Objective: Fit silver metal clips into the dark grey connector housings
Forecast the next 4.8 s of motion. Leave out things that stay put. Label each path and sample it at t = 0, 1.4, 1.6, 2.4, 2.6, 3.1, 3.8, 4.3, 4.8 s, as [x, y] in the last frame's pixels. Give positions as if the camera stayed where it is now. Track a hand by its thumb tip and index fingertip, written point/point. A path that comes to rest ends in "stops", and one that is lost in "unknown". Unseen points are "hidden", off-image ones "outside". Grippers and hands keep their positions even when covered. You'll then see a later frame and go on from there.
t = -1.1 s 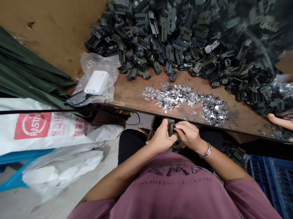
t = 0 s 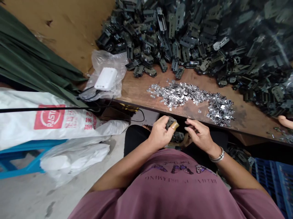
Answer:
dark grey connector housing: hidden [174, 89] [173, 115] [179, 120] [177, 122] [176, 123] [178, 121] [180, 119] [178, 121]
left hand: [176, 124]/[170, 129] [168, 112]/[173, 119] [174, 116]/[174, 118] [186, 127]/[182, 120] [183, 129]/[180, 121] [184, 131]/[179, 121] [184, 117]/[184, 117] [186, 119]/[184, 113] [182, 128]/[177, 122]
right hand: [187, 128]/[185, 121] [178, 96]/[175, 95] [188, 120]/[185, 115] [189, 121]/[186, 122] [190, 124]/[186, 124] [188, 122]/[186, 121] [195, 106]/[194, 107] [189, 114]/[191, 114] [184, 122]/[178, 121]

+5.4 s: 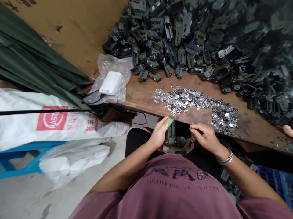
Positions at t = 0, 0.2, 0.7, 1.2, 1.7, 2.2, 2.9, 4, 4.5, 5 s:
dark grey connector housing: [171, 131] [164, 134] hidden hidden hidden hidden hidden hidden hidden hidden
dark grey connector housing: hidden hidden hidden [179, 79] [178, 122] [179, 124] [183, 131] [183, 133] [183, 131] [184, 133]
left hand: [174, 121]/[174, 124] [165, 118]/[170, 126] [176, 128]/[173, 133] [172, 119]/[176, 125] [185, 124]/[183, 125] [188, 129]/[183, 127] [191, 139]/[187, 129] [190, 128]/[189, 128] [190, 126]/[186, 124] [191, 131]/[189, 127]
right hand: [191, 131]/[187, 129] [192, 122]/[190, 121] [181, 84]/[183, 77] [180, 85]/[179, 83] [203, 109]/[200, 108] [201, 118]/[199, 118] [197, 134]/[192, 134] [197, 113]/[193, 116] [200, 118]/[199, 120] [197, 119]/[195, 120]

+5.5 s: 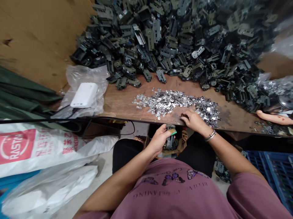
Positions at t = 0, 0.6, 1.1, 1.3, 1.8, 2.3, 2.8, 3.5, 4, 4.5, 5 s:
dark grey connector housing: hidden hidden hidden hidden hidden hidden hidden [175, 109] [171, 128] [171, 124] [167, 127]
left hand: [176, 131]/[174, 127] [176, 132]/[173, 129] [175, 134]/[172, 128] [176, 135]/[171, 130] [176, 139]/[169, 135] unknown
right hand: [182, 117]/[182, 116] [186, 113]/[186, 115] [173, 128]/[173, 128] [173, 130]/[171, 131] [175, 133]/[171, 130] [184, 125]/[182, 125] [200, 86]/[202, 79] [180, 103]/[179, 105] [197, 110]/[199, 112] [181, 121]/[180, 123] [183, 117]/[184, 118]

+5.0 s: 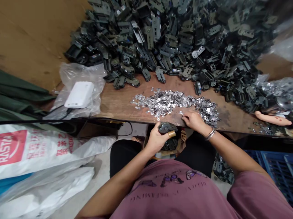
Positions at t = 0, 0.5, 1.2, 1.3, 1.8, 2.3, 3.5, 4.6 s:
dark grey connector housing: [167, 128] [171, 133] [169, 139] [169, 138] [167, 138] [162, 138] [166, 132] [153, 142]
left hand: [174, 132]/[168, 128] [178, 140]/[174, 130] [177, 147]/[172, 139] [177, 147]/[171, 138] [174, 143]/[167, 135] [165, 135]/[166, 130] [174, 137]/[170, 130] [151, 127]/[158, 133]
right hand: [183, 118]/[184, 118] [182, 132]/[179, 133] [182, 142]/[176, 143] [182, 143]/[175, 144] [175, 134]/[173, 132] [169, 126]/[166, 124] [171, 132]/[170, 132] [189, 125]/[188, 123]

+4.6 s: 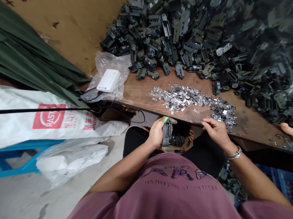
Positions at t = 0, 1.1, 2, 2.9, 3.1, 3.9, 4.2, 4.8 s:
dark grey connector housing: [216, 88] [194, 115] [183, 129] [179, 130] [177, 131] [178, 127] [178, 126] [179, 131]
left hand: [167, 118]/[172, 125] [188, 132]/[188, 124] [191, 137]/[185, 128] [184, 140]/[180, 128] [177, 130]/[180, 129] [181, 129]/[180, 123] [184, 131]/[181, 125] [185, 139]/[179, 132]
right hand: [203, 123]/[201, 121] [201, 112]/[198, 113] [194, 130]/[192, 133] [188, 128]/[184, 126] [185, 128]/[180, 126] [184, 120]/[186, 122] [183, 126]/[180, 127] [184, 133]/[180, 132]

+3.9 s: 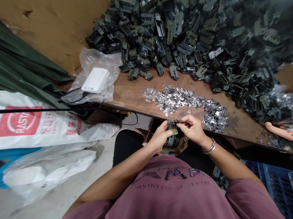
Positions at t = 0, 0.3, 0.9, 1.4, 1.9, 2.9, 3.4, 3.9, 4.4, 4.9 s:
dark grey connector housing: [172, 130] [174, 129] [175, 135] [163, 140] hidden hidden hidden hidden hidden hidden
dark grey connector housing: hidden hidden hidden hidden hidden [175, 126] [173, 127] [172, 134] [173, 137] [172, 137]
left hand: [176, 132]/[175, 125] [179, 134]/[176, 128] [180, 142]/[173, 135] [163, 125]/[166, 131] [174, 132]/[170, 137] [180, 126]/[177, 125] [181, 133]/[173, 126] [180, 143]/[176, 133] [178, 145]/[174, 137] [178, 145]/[175, 136]
right hand: [179, 123]/[180, 124] [178, 129]/[175, 130] [179, 136]/[175, 135] [183, 136]/[179, 136] [201, 98]/[200, 96] [190, 118]/[188, 117] [184, 125]/[184, 126] [186, 138]/[181, 139] [184, 141]/[178, 140] [185, 144]/[177, 142]

